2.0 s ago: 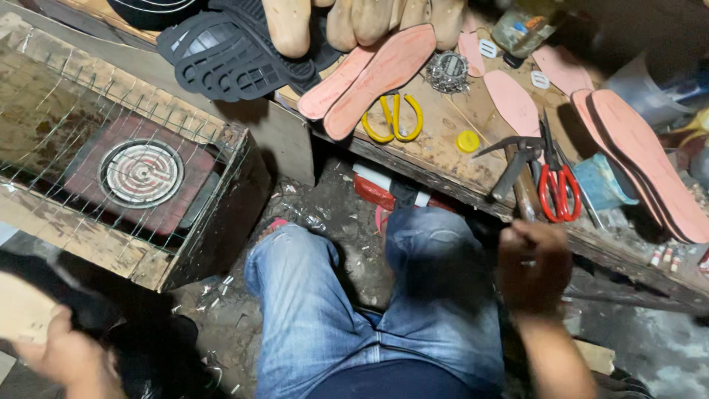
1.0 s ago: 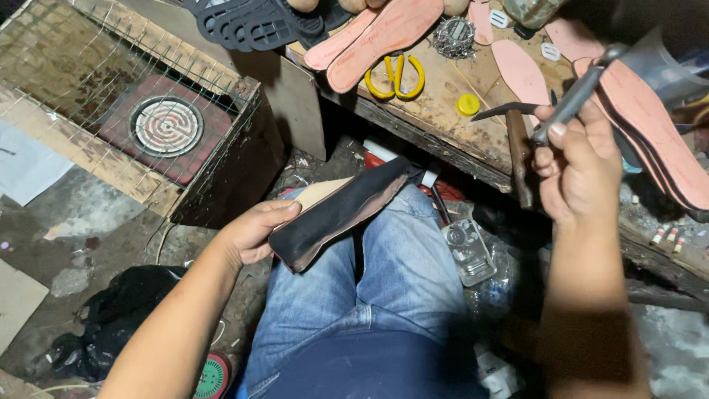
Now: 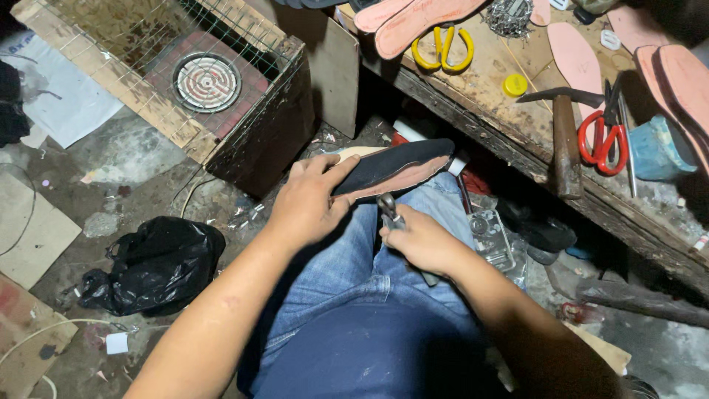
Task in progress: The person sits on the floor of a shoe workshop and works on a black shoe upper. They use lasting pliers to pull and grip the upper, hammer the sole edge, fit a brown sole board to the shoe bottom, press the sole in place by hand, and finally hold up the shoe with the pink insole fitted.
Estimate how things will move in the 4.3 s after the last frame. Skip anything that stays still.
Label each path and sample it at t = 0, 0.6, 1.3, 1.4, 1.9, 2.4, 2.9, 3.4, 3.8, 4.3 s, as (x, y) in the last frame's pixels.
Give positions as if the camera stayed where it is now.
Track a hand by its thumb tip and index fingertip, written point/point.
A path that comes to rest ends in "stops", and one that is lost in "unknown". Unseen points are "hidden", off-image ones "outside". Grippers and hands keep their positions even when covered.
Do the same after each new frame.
black shoe on wooden last: (379, 172) (379, 170) (384, 175) (384, 175) (385, 173) (386, 174) (389, 173) (389, 173) (389, 177) (396, 171)
gray-handled lasting pliers: (399, 226) (384, 206) (380, 210) (382, 208) (389, 205) (399, 203) (401, 202) (410, 198) (413, 206) (421, 192)
left hand: (346, 203)/(355, 159) (354, 205)/(354, 161) (365, 197)/(363, 159) (365, 199)/(364, 160) (370, 197)/(370, 157) (372, 198)/(372, 158) (382, 193)/(377, 154) (381, 197)/(375, 159) (381, 198)/(376, 159) (391, 191)/(385, 151)
right hand: (386, 235)/(382, 227) (381, 222)/(390, 207) (394, 233)/(401, 221) (401, 227)/(405, 215) (406, 225)/(410, 217) (418, 223)/(421, 214) (422, 221)/(424, 211) (426, 216)/(429, 207) (428, 222)/(432, 216) (440, 210)/(441, 200)

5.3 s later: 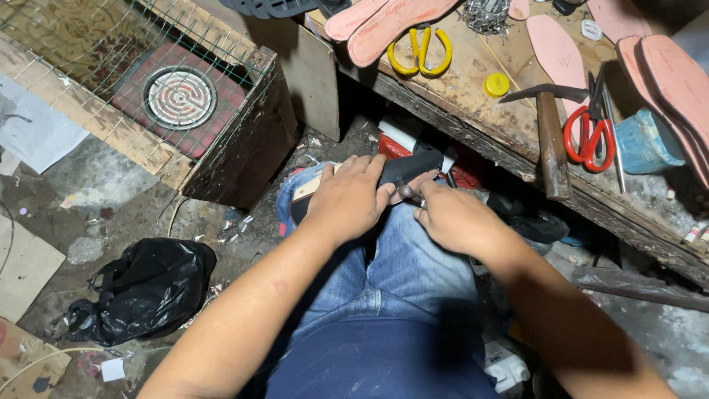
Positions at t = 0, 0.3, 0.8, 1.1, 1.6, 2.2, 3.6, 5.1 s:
black shoe on wooden last: (391, 173) (394, 179) (395, 176) (395, 176) (394, 174) (396, 176) (376, 198) (375, 196)
gray-handled lasting pliers: (414, 196) (413, 207) (423, 204) (427, 194) (416, 198) (438, 281) stops
wooden-handled hammer: (551, 134) (551, 134) (551, 134) (551, 134) (551, 134) (549, 131) (449, 207) (564, 123)
left hand: (389, 190)/(379, 156) (392, 197)/(383, 159) (394, 191)/(384, 160) (394, 194)/(385, 162) (400, 188)/(385, 170) (407, 191)/(383, 171) (353, 211)/(359, 183) (327, 210)/(305, 184)
right hand: (414, 214)/(427, 196) (427, 226)/(433, 215) (423, 222)/(416, 197) (427, 214)/(423, 198) (433, 212)/(432, 204) (515, 175)/(551, 143) (435, 225)/(437, 205) (562, 151)/(589, 135)

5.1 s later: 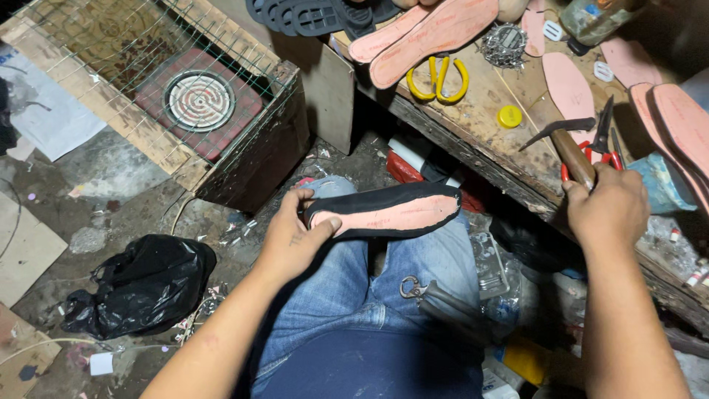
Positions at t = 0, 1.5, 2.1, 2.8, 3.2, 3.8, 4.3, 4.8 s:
black shoe on wooden last: (382, 213) (112, 217) (175, 147) (181, 123) (180, 124) (138, 155) (222, 239) (306, 216)
gray-handled lasting pliers: (440, 299) (430, 289) (445, 290) (455, 294) (455, 296) (451, 291) (405, 279) hidden
wooden-handled hammer: (573, 157) (581, 169) stops
left hand: (334, 223)/(314, 195) (122, 226)/(119, 219) (184, 178)/(149, 158) (172, 142)/(150, 136) (168, 140)/(147, 136) (176, 165)/(138, 168) (190, 267)/(232, 231) (295, 208)/(310, 178)
right hand: (569, 185)/(596, 171) (426, 307)/(430, 262) (440, 297)/(454, 271) (447, 306)/(463, 279) (446, 309)/(462, 281) (441, 302)/(458, 272) (408, 300)/(403, 262) (343, 319)/(352, 244)

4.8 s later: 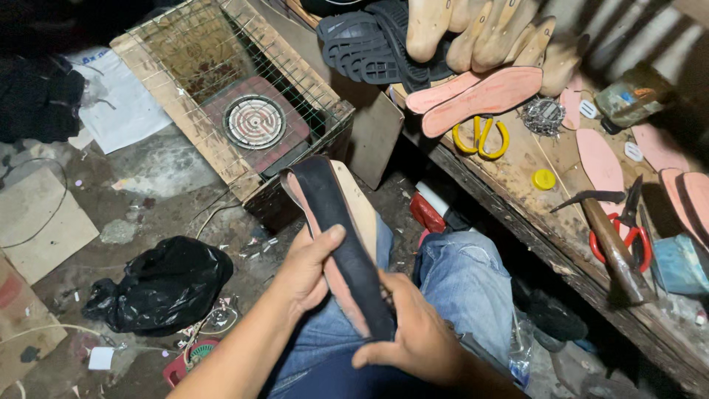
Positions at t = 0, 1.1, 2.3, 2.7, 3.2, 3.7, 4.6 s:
black shoe on wooden last: (342, 242) (378, 283) (361, 284) (349, 283) (348, 293) (347, 299) (352, 261)
left hand: (337, 233)/(348, 208) (369, 245)/(405, 268) (343, 201)/(360, 177) (352, 241)/(320, 185) (362, 250)/(330, 210) (363, 251)/(329, 212) (308, 238)/(338, 217)
right hand: (363, 349)/(381, 275) (382, 228)/(379, 204) (357, 244)/(364, 198) (334, 233)/(321, 210) (333, 242)/(325, 229) (336, 246)/(327, 233) (388, 267)/(372, 249)

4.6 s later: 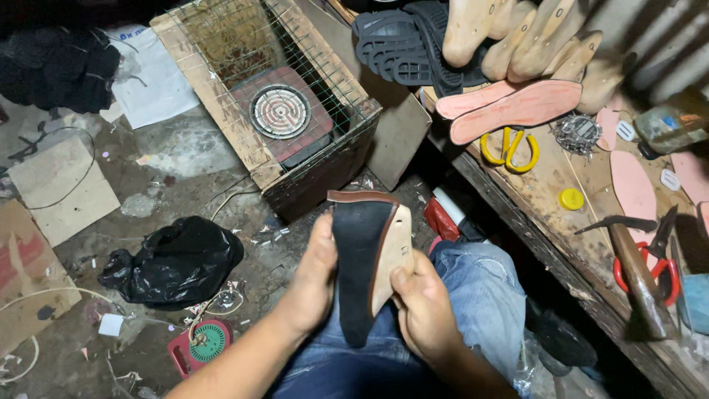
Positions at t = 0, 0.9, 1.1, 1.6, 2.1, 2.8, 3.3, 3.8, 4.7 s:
black shoe on wooden last: (366, 260) (346, 231) (361, 223) (368, 234) (374, 240) (369, 236) (377, 215) (398, 224) (419, 267)
gray-handled lasting pliers: hidden (482, 349) (462, 327) (391, 303) (408, 319) (402, 323) (530, 224) (443, 304) (475, 333)
left hand: (325, 233)/(356, 215) (326, 148)/(341, 170) (351, 144)/(364, 160) (381, 175)/(378, 189) (390, 192)/(385, 204) (373, 171)/(374, 183) (387, 212)/(378, 153) (401, 251)/(409, 185) (419, 296)/(433, 235)
right hand: (400, 271)/(385, 250) (465, 371)/(490, 339) (442, 347)/(428, 316) (391, 298)/(357, 276) (408, 304)/(375, 293) (395, 325)/(374, 316) (536, 207)/(517, 207) (446, 316)/(422, 284) (466, 355)/(459, 322)

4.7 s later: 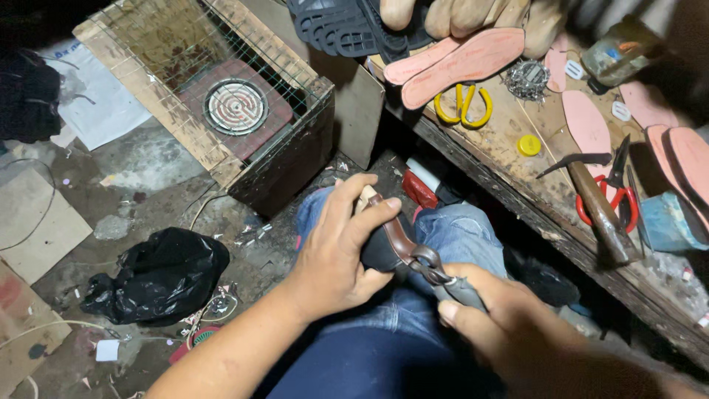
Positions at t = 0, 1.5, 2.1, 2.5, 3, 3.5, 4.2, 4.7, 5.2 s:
black shoe on wooden last: (384, 235) (334, 202) (348, 215) (355, 196) (364, 196) (350, 219) (355, 220) (325, 217) (325, 220)
gray-handled lasting pliers: (452, 288) (367, 241) (396, 275) (395, 251) (405, 247) (395, 275) (385, 266) (363, 264) (364, 262)
left hand: (391, 263)/(390, 200) (338, 212)/(335, 173) (356, 239)/(359, 197) (359, 228)/(362, 166) (369, 229)/(372, 164) (350, 185)/(346, 190) (343, 185)/(339, 194) (325, 232)/(337, 189) (325, 233)/(327, 200)
right hand: (445, 310)/(436, 281) (355, 255)/(360, 226) (384, 285)/(374, 260) (400, 266)/(391, 219) (404, 262)/(403, 219) (382, 291)/(374, 244) (376, 272)/(389, 261) (364, 273)/(374, 255) (367, 273)/(362, 222)

